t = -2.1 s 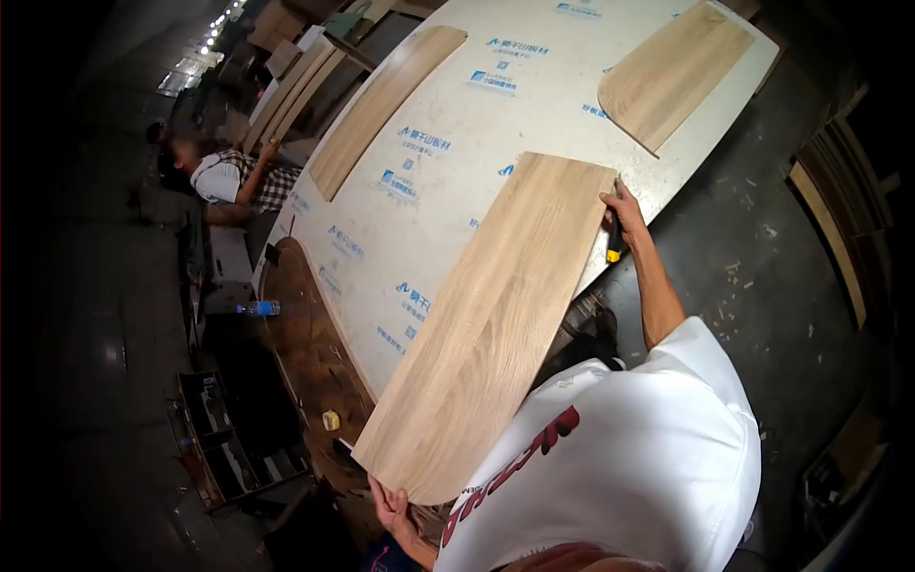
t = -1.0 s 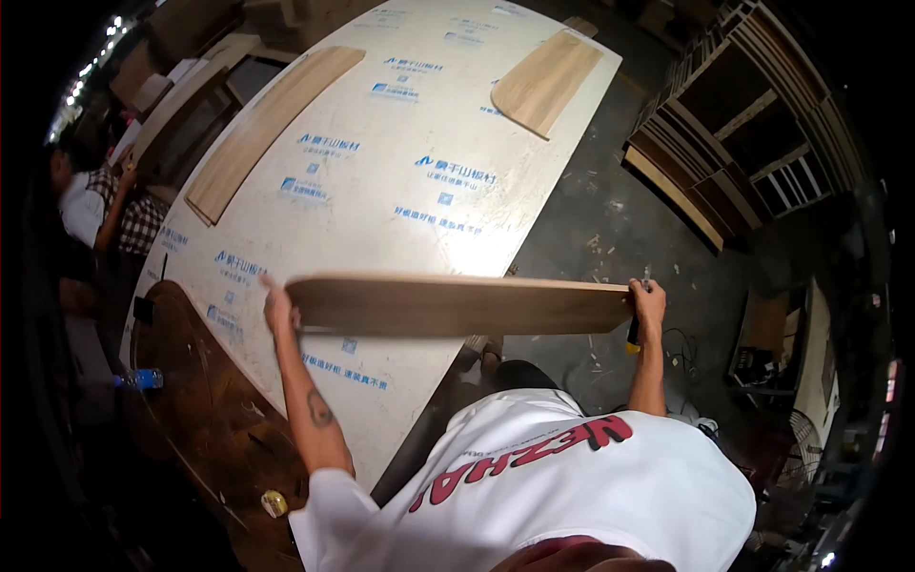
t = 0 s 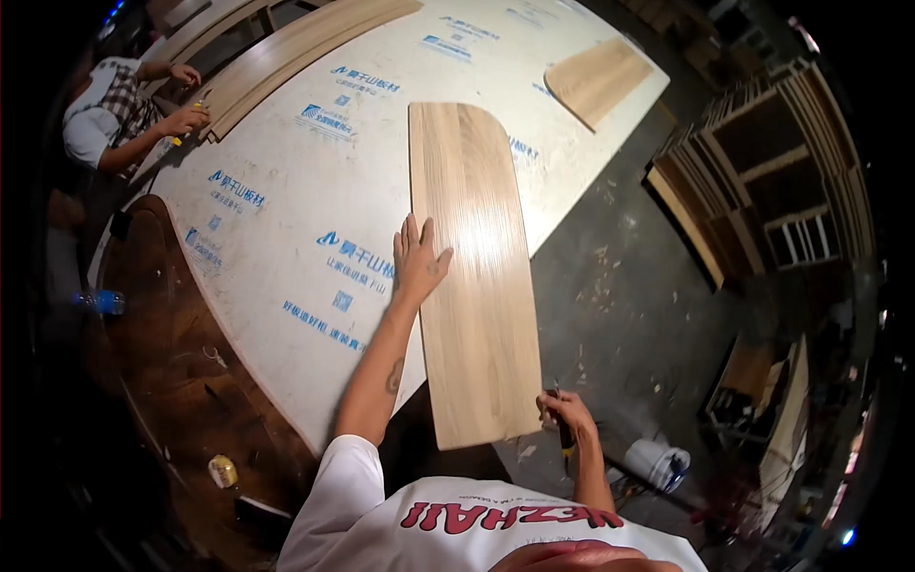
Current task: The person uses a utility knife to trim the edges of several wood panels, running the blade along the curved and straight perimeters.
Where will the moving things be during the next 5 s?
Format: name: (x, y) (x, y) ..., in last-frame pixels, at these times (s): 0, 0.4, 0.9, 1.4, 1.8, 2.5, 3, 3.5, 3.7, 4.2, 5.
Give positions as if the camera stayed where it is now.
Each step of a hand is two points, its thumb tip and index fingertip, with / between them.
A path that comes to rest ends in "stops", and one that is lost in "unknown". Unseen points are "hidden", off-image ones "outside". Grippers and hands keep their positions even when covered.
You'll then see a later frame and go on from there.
light wood panel with rounded corner: (475, 272) (463, 304) (457, 295) (453, 311) (444, 303) (443, 304) (443, 318) (443, 323) (446, 328) (460, 323) (474, 280)
yellow and black utility knife: (563, 426) (496, 451) (464, 454) (474, 478) (457, 462) (455, 458) (461, 454) (473, 433) (485, 414) (528, 332) (564, 248)
left hand: (451, 255)/(430, 225) (442, 319)/(425, 284) (457, 268)/(450, 231) (465, 263)/(456, 230) (440, 242)/(455, 223) (440, 233)/(460, 221) (453, 247)/(456, 223) (450, 260)/(459, 238) (453, 265)/(458, 241) (460, 275)/(453, 241) (450, 288)/(451, 255)
right hand: (541, 395)/(541, 404) (479, 430)/(480, 438) (478, 420)/(468, 410) (475, 468)/(487, 450) (449, 469)/(471, 455) (448, 466)/(465, 456) (455, 463)/(471, 452) (468, 444)/(481, 433) (479, 425)/(492, 414) (524, 339)/(537, 327) (559, 253)/(570, 242)

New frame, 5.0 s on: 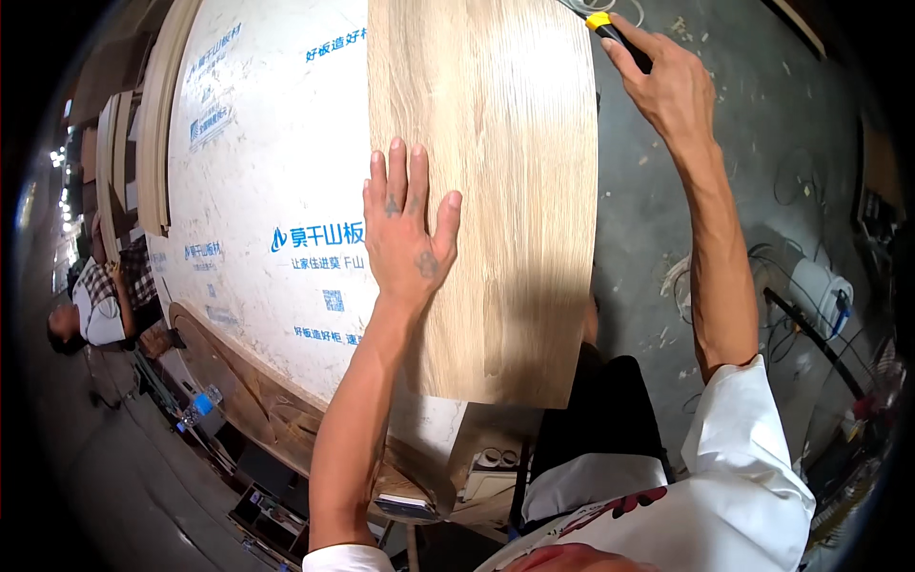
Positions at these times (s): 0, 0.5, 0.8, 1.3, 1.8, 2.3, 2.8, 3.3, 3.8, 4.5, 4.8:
light wood panel with rounded corner: (486, 164) (485, 112) (484, 84) (517, 41) (521, 3) outside (517, 6) (514, 143) (513, 150) (525, 98) (529, 80)
yellow and black utility knife: (609, 33) outside outside (614, 95) outside outside outside (655, 79) (585, 379) hidden hidden
left hand: (454, 199)/(421, 152) (458, 225)/(425, 173) (459, 225)/(427, 173) (495, 4)/outside outside outside outside outside outside outside outside
right hand: (606, 44)/(614, 16) outside outside (592, 114)/(600, 106) outside outside outside (641, 75)/(619, 48) (551, 398)/(547, 394) outside outside

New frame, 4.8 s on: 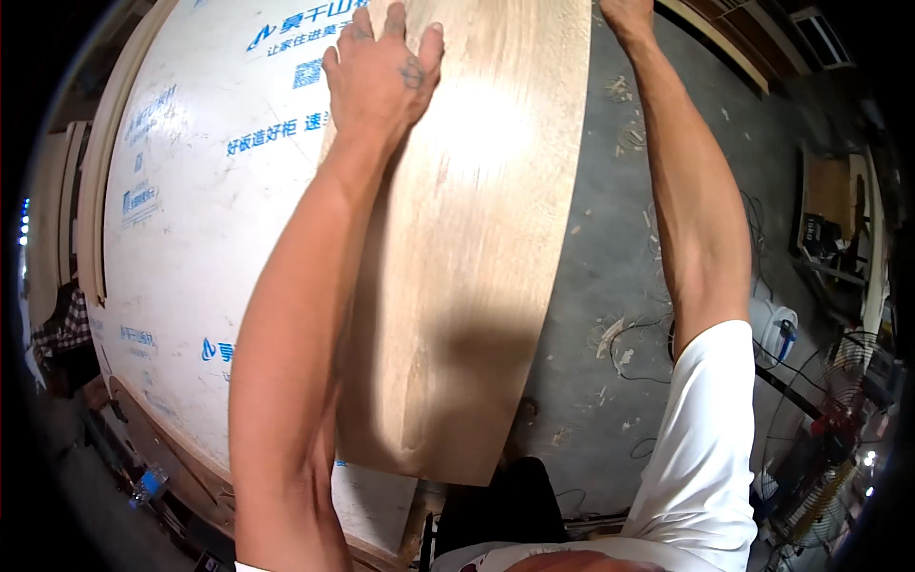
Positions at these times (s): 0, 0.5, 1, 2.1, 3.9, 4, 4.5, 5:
light wood panel with rounded corner: (465, 179) (459, 258) (450, 266) (440, 190) (426, 163) (447, 159) (502, 117) (513, 108)
yellow and black utility knife: hidden hidden (522, 494) (567, 369) (674, 354) (676, 386) (649, 171) (667, 145)
left hand: (436, 34)/(387, 9) (433, 27)/(389, 8) (446, 25)/(407, 11) (419, 47)/(376, 24) (370, 239)/(377, 244) (436, 138)/(435, 129) (504, 5)/outside (514, 2)/outside
right hand: outside (602, 63)/(593, 39) (482, 522)/(469, 513) (509, 384)/(495, 375) (664, 285)/(647, 274) (657, 377)/(652, 356) (640, 209)/(672, 159) (656, 164)/(681, 135)

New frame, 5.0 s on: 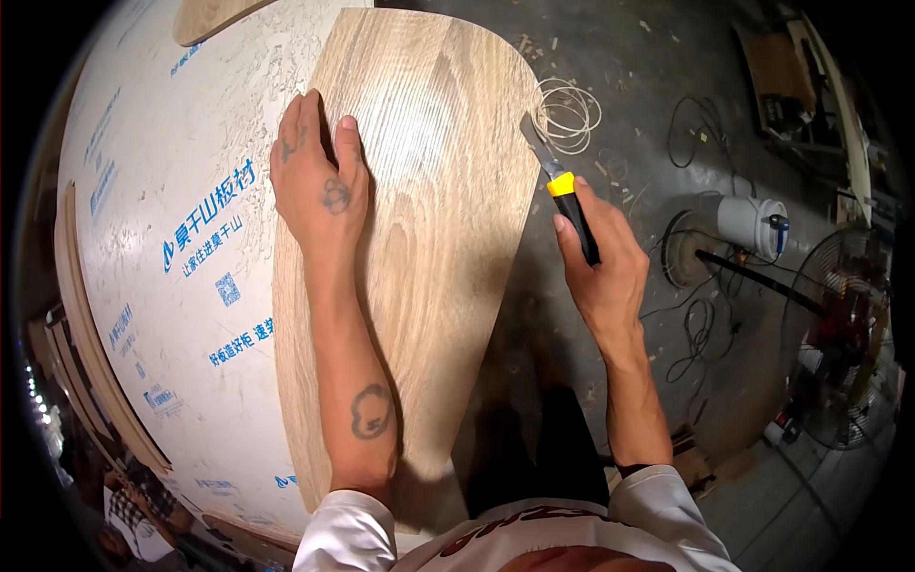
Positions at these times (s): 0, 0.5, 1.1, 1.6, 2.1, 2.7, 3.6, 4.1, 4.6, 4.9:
light wood panel with rounded corner: (400, 236) (401, 240) (400, 231) (395, 230) (388, 204) (381, 168) (387, 187) (402, 221) (411, 211) (410, 207)
yellow and black utility knife: (566, 196) (568, 192) (568, 173) (565, 135) (539, 53) (444, 9) (492, 23) (484, 25) (385, 13) (383, 15)
left hand: (344, 119)/(313, 100) (342, 122)/(311, 102) (349, 123)/(312, 100) (345, 129)/(313, 108) (348, 130)/(313, 104) (346, 135)/(317, 120) (361, 132)/(317, 120) (340, 138)/(302, 131) stops
right hand: (560, 221)/(579, 180) (562, 213)/(580, 174) (567, 192)/(582, 156) (570, 150)/(578, 118) (550, 68)/(540, 40) (464, 17)/outside (482, 18)/(462, 15) (462, 10)/(436, 3) (378, 19)/(346, 19) (378, 21)/(348, 23)

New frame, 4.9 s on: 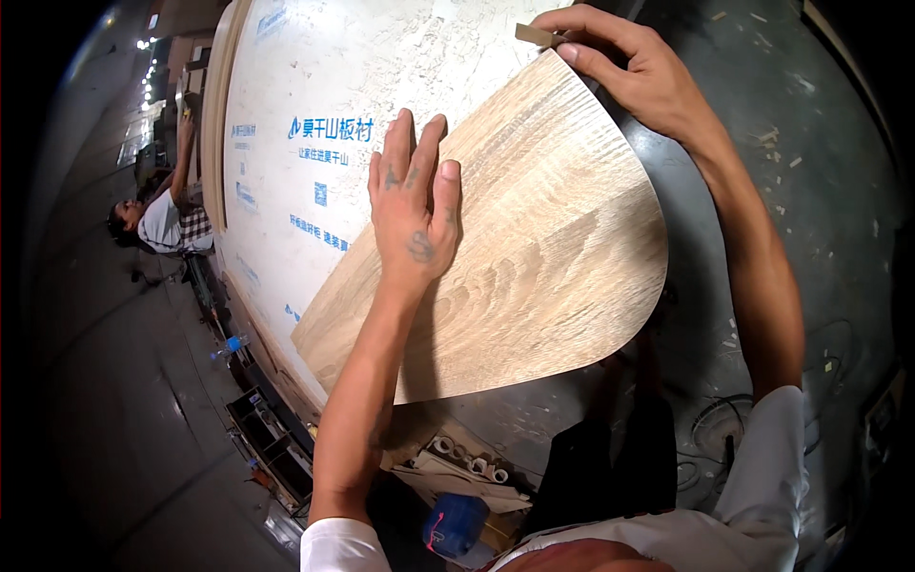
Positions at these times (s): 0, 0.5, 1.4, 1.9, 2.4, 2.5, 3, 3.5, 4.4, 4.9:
light wood panel with rounded corner: (472, 260) (477, 256) (483, 261) (484, 270) (458, 280) (453, 280) (458, 273) (455, 282) (461, 281) (465, 284)
yellow and black utility knife: (583, 46) (592, 46) (696, 314) (527, 405) (629, 120) (589, 85) (587, 57) (695, 185) hidden hidden
left hand: (452, 164)/(441, 124) (451, 164)/(441, 123) (447, 152)/(438, 113) (459, 150)/(450, 106) (462, 153)/(449, 111) (460, 153)/(447, 112) (459, 153)/(447, 112) (456, 156)/(444, 115) (459, 146)/(447, 105) (466, 148)/(452, 106)
right hand: (570, 52)/(539, 31) (576, 52)/(541, 39) (666, 281)/(640, 266) (471, 400)/(464, 395) (640, 84)/(599, 55) (607, 62)/(561, 38) (593, 51)/(549, 36) (669, 158)/(625, 145) (674, 250)/(652, 220) (614, 323)/(601, 304)

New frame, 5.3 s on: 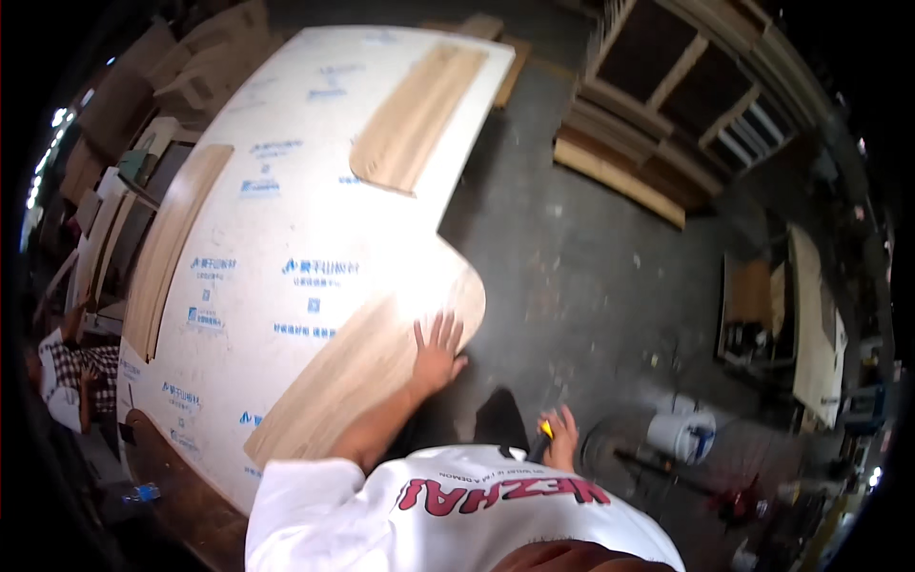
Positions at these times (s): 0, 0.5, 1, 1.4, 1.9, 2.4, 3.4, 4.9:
light wood panel with rounded corner: (372, 350) (368, 372) (321, 343) (321, 346) (311, 294) (202, 274) (172, 249) (172, 249)
yellow and black utility knife: (545, 436) (518, 255) (434, 177) (433, 177) (433, 177) (433, 177) (433, 177) (507, 65)
light wood panel with rounded corner: (415, 117) (415, 117) (415, 117) (415, 117) (415, 117) (415, 117) (415, 117) (441, 110)
left hand: (467, 357)/(462, 321) (452, 344)/(456, 307) (352, 276)/(336, 283) (294, 324)/(281, 333) (223, 230)/(229, 261) (300, 310)/(285, 315) (292, 304)/(270, 312) (372, 219)/(367, 243)
right hand: (554, 415)/(560, 405) (509, 240)/(512, 243) (432, 176)/(429, 165) (464, 184)/(464, 181) (353, 279)/(338, 290) (205, 249)/(207, 267) (433, 179)/(443, 173) (500, 71)/(506, 68)

